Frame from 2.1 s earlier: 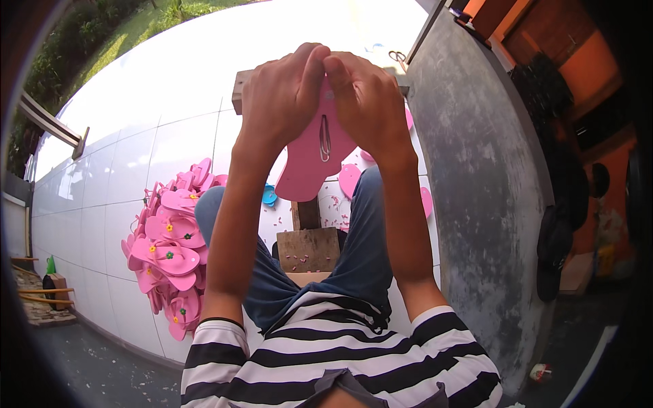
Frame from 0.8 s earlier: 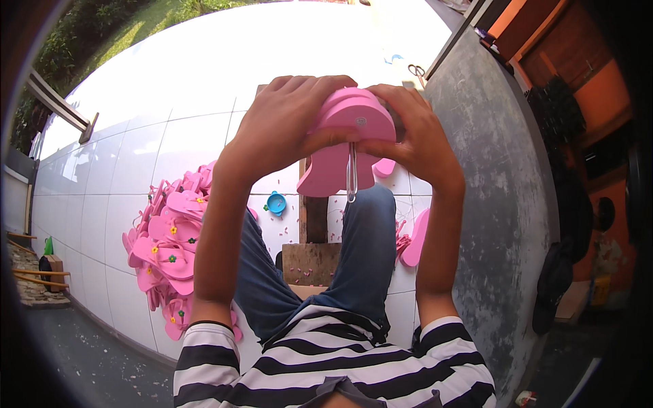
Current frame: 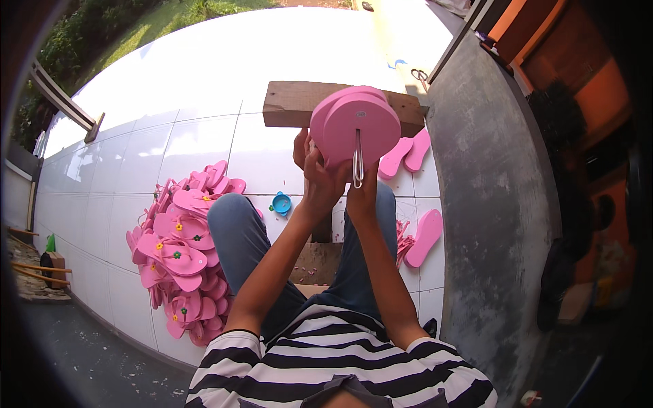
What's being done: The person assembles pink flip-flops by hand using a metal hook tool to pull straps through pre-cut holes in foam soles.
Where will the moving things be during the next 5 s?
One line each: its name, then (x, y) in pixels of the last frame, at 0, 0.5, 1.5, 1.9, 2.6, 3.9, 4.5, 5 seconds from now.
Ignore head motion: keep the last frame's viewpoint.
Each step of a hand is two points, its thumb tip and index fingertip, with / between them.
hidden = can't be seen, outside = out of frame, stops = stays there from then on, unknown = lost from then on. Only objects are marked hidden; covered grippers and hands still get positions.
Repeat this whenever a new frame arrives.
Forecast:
left hand: (348, 160)/(312, 136) (307, 124)/(302, 100) (305, 127)/(302, 105) (291, 124)/(297, 102) (286, 128)/(288, 104) (284, 133)/(287, 108) (284, 132)/(285, 107) (284, 126)/(285, 105)
right hand: (351, 163)/(366, 146) (292, 225)/(303, 221) (278, 213)/(284, 197) (285, 204)/(284, 194) (383, 208)/(380, 161) (354, 225)/(363, 182) (364, 201)/(372, 179) (324, 216)/(334, 205)

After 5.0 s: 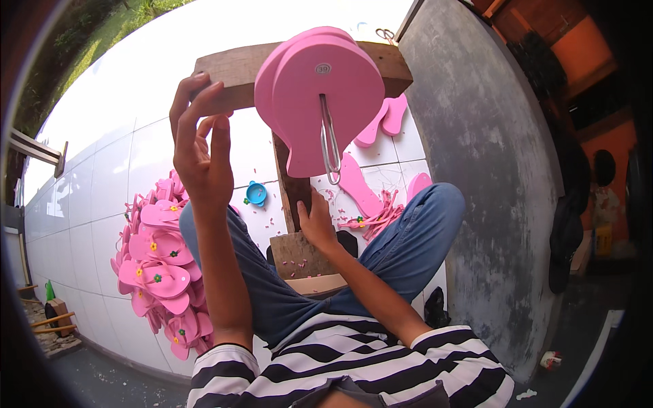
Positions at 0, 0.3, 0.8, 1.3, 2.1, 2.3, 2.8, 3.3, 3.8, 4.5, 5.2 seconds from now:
pink strap with green flower: hidden hidden hidden (365, 163) (361, 291) (258, 298) (287, 256) (301, 251) (315, 262) (353, 221) (356, 200)
pink strap with yellow flower: hidden hidden hidden (407, 223) (421, 304) (490, 295) (390, 270) (261, 224) stops
left hand: (223, 113)/(219, 86) (221, 113)/(216, 86) (223, 114)/(222, 86) (365, 227)/(376, 224) (358, 293)/(346, 290) (259, 303)/(246, 299) (231, 215)/(255, 241) (268, 214)/(290, 223) (291, 231)/(314, 229) (317, 218)/(276, 165) (285, 86)/(295, 47)
right hand: (302, 201)/(311, 187) (319, 202)/(324, 202) (349, 206)/(349, 204) (405, 188)/(402, 184) (393, 284)/(389, 278) (434, 267)/(436, 265) (297, 240)/(295, 231) (335, 242)/(335, 240) (319, 241)/(315, 231) (356, 186)/(339, 178) (339, 189)/(341, 175)

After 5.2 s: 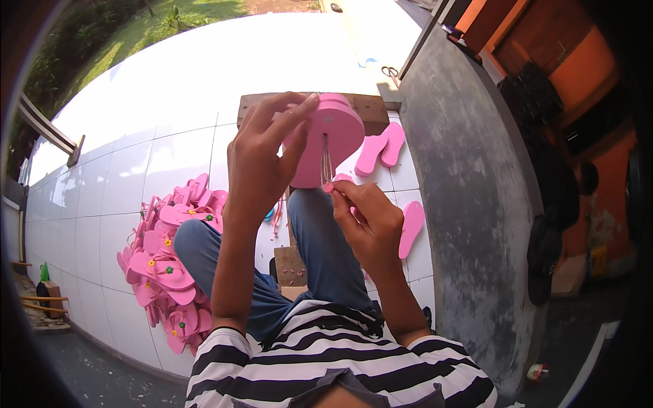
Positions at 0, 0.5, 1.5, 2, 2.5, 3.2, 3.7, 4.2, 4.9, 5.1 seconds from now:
pink foam flip-flop sole: (326, 141) (326, 142) (330, 161) (335, 264) (328, 239) (294, 222) (337, 228) (344, 205) (336, 135) (336, 138)
pink strap with green flower: (347, 204) (417, 221) (360, 210) (360, 275) (337, 288) (298, 281) hidden hidden (336, 219) (336, 222)
left hand: (305, 124)/(313, 98) (307, 131)/(312, 108) (310, 142)/(319, 126) (313, 236)/(319, 215) (328, 234)/(322, 217) (271, 244)/(238, 229) (318, 234)/(312, 218) (318, 205)/(314, 188) (312, 138)/(301, 138) (312, 181)/(308, 178)
right hand: (335, 196)/(338, 185) (345, 192)/(342, 178) (331, 167)/(334, 130) (323, 253)/(341, 231) (327, 249)/(336, 234) (333, 226)/(300, 231) (333, 232)/(335, 205) (338, 208)/(352, 184) (343, 150)/(388, 126) (343, 186)/(366, 171)

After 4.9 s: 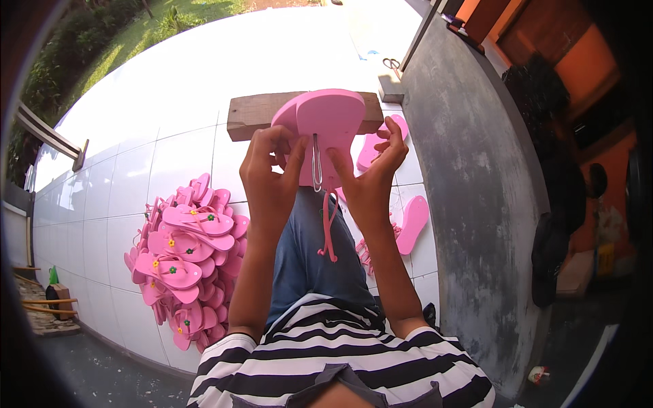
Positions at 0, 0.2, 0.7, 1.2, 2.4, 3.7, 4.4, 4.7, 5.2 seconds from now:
pink foam flip-flop sole: (326, 138) (327, 142) (327, 142) (327, 142) (327, 142) (325, 140) (325, 154) (327, 154) (335, 160)
pink strap with green flower: (328, 224) (331, 225) (327, 232) (320, 215) (320, 218) (324, 196) (327, 193) (339, 199) (336, 209)
left hand: (302, 142)/(291, 142) (306, 184)/(303, 181) (327, 248)/(331, 234) (289, 247)/(286, 229) (311, 224)/(314, 229) (311, 121)/(310, 98) (316, 133)/(313, 109) (318, 145)/(317, 122) (316, 158)/(323, 142)
right hand: (336, 153)/(383, 126) (339, 188)/(363, 172) (334, 245)/(326, 241) (354, 229)/(355, 225) (349, 215)/(347, 204) (324, 195)/(333, 192) (329, 193)/(336, 194) (326, 184)/(329, 180) (349, 173)/(368, 140)

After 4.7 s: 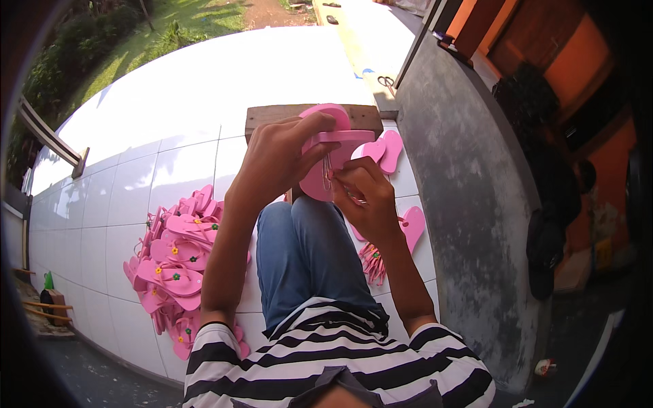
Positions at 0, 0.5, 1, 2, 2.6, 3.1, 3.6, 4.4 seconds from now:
pink foam flip-flop sole: (333, 158) (339, 163) (335, 182) (331, 257) (303, 253) (292, 217) (312, 211) (310, 147)
pink strap with green flower: (347, 194) (343, 203) (331, 237) (334, 283) (293, 250) (308, 252) (302, 250) hidden
left hand: (326, 148)/(325, 127) (326, 158)/(331, 145) (339, 145)/(345, 148) (317, 227)/(328, 222) (302, 216)/(297, 210) (290, 210)/(288, 194) (331, 209)/(300, 192) (302, 141)/(259, 116)
right hand: (332, 185)/(335, 180) (353, 173)/(369, 145) (332, 159)/(326, 144) (321, 244)/(333, 212) (296, 252)/(302, 250) (316, 231)/(319, 209) (333, 207)/(341, 193) (322, 166)/(333, 159)

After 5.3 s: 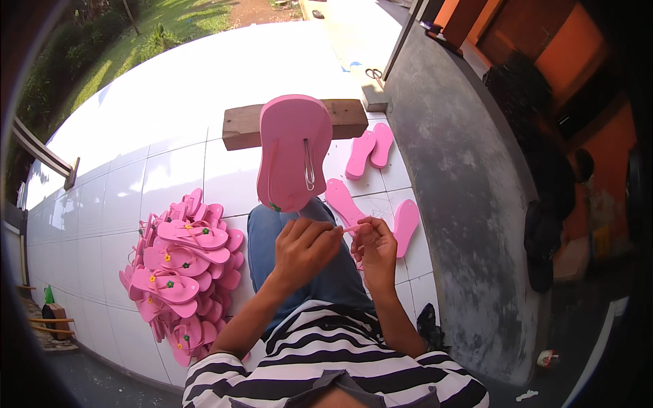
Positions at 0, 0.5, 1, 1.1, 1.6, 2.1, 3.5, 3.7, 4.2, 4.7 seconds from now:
pink foam flip-flop sole: (294, 151) (294, 151) (297, 147) (296, 147) (298, 151) (295, 163) (310, 262) (304, 245) (417, 270) (409, 292)
pink strap with green flower: (281, 207) (299, 207) (316, 203) (313, 203) (305, 199) (305, 193) (323, 310) (320, 274) (416, 272) (410, 291)
left hand: (335, 237)/(337, 232) (315, 224)/(312, 219) (278, 166)/(268, 144) (282, 138)/(269, 111) (298, 135)/(290, 118) (295, 150)/(286, 140) (306, 247)/(298, 232) (279, 221)/(278, 213) (291, 227)/(289, 226) (280, 237)/(268, 235)
right hand: (360, 227)/(356, 227) (319, 214)/(326, 212) (334, 179)/(324, 202) (328, 179)/(321, 202) (315, 187)/(312, 203) (324, 176)/(319, 180) (334, 270)/(332, 243) (356, 263)/(345, 254) (414, 288)/(412, 287) (394, 315)/(400, 320)

